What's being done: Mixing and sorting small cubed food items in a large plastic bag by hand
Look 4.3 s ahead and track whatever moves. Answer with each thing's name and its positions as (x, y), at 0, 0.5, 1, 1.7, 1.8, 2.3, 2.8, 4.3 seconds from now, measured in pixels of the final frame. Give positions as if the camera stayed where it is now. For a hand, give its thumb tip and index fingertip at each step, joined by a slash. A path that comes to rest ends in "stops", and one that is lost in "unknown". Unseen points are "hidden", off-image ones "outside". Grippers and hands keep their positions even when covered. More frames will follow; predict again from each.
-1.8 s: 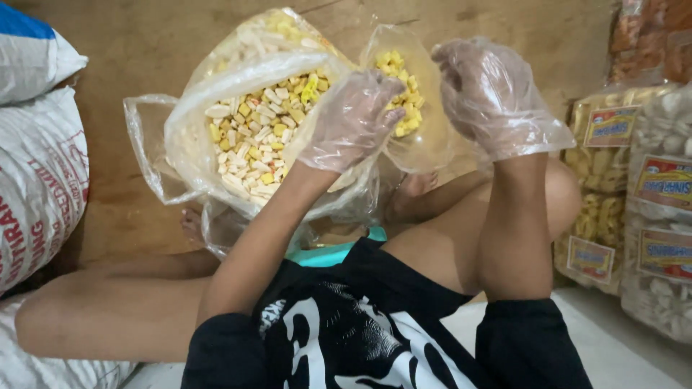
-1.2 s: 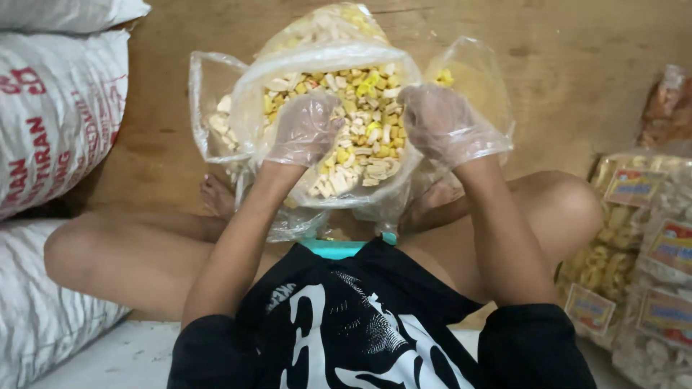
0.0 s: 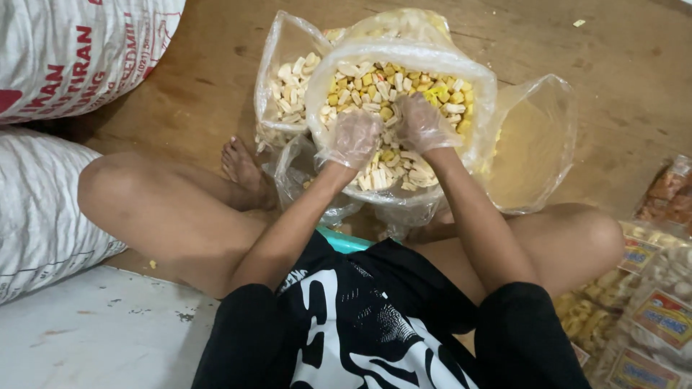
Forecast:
left hand: (376, 129)/(381, 139) (379, 133)/(379, 135) (385, 128)/(389, 137) (393, 135)/(392, 144) (392, 132)/(394, 144) (381, 115)/(385, 123) (481, 97)/(484, 87) (423, 96)/(424, 93)
right hand: (395, 125)/(396, 110) (389, 119)/(392, 112) (384, 118)/(383, 110) (398, 125)/(402, 119) (400, 129)/(405, 123) (425, 124)/(425, 115) (502, 104)/(509, 93) (516, 99)/(500, 94)

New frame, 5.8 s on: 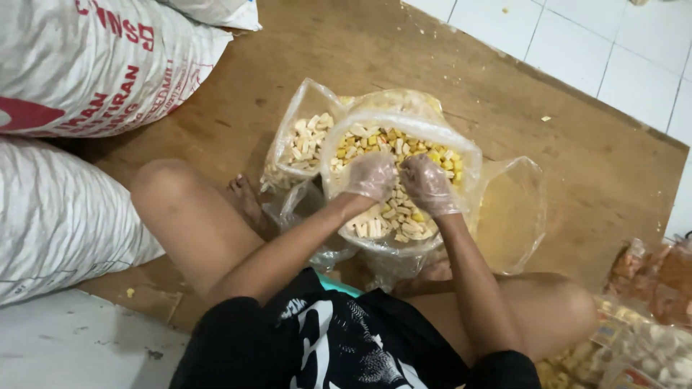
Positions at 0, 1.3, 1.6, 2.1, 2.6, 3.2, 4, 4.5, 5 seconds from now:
left hand: (397, 165)/(390, 171) (313, 83)/(314, 89) (381, 117)/(378, 113) (400, 178)/(390, 172) (392, 178)/(387, 176) (382, 175)/(380, 179) (337, 144)/(334, 140) (294, 109)/(278, 92) (362, 111)/(346, 79)
right hand: (400, 172)/(403, 166) (379, 98)/(375, 88) (422, 156)/(424, 145) (408, 190)/(408, 174) (392, 183)/(396, 176) (388, 187)/(388, 181) (387, 178)/(386, 167) (347, 114)/(342, 98) (402, 154)/(399, 142)

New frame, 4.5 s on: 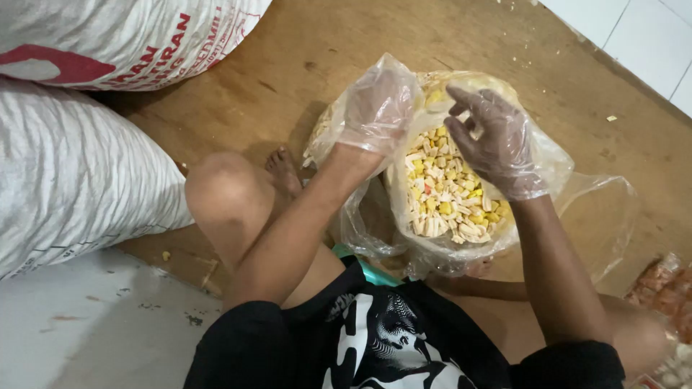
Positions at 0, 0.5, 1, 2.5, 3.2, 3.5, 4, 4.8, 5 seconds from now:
pale stick-shaped food piece: hidden hidden hidden (493, 173) (496, 160) (464, 119) hidden hidden hidden
left hand: (404, 113)/(378, 86) (476, 122)/(456, 77) (457, 204)/(443, 197) (419, 170)/(419, 150) (374, 159)/(368, 151) (357, 153)/(351, 149) (351, 159)/(346, 163) (456, 191)/(453, 206) (440, 211)/(434, 219)
right hand: (450, 118)/(448, 100) (498, 169)/(499, 154) (495, 196)/(500, 181) (490, 176)/(494, 166) (486, 163)/(496, 151) (448, 122)/(453, 112) (442, 115)/(448, 91) (484, 217)/(485, 219) (472, 234)/(477, 223)

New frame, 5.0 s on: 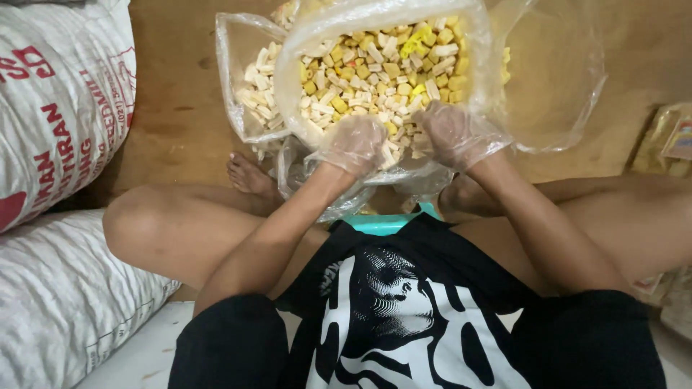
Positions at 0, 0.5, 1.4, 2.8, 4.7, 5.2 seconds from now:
left hand: (375, 141)/(375, 151) (379, 153)/(377, 158) (389, 132)/(389, 124) (211, 65)/(212, 72) (369, 79)/(383, 65) (373, 69)/(387, 67)
right hand: (424, 144)/(424, 129) (431, 139)/(433, 138) (407, 119)/(409, 112) (221, 43)/(209, 19) (426, 104)/(429, 98) (439, 53)/(424, 76)

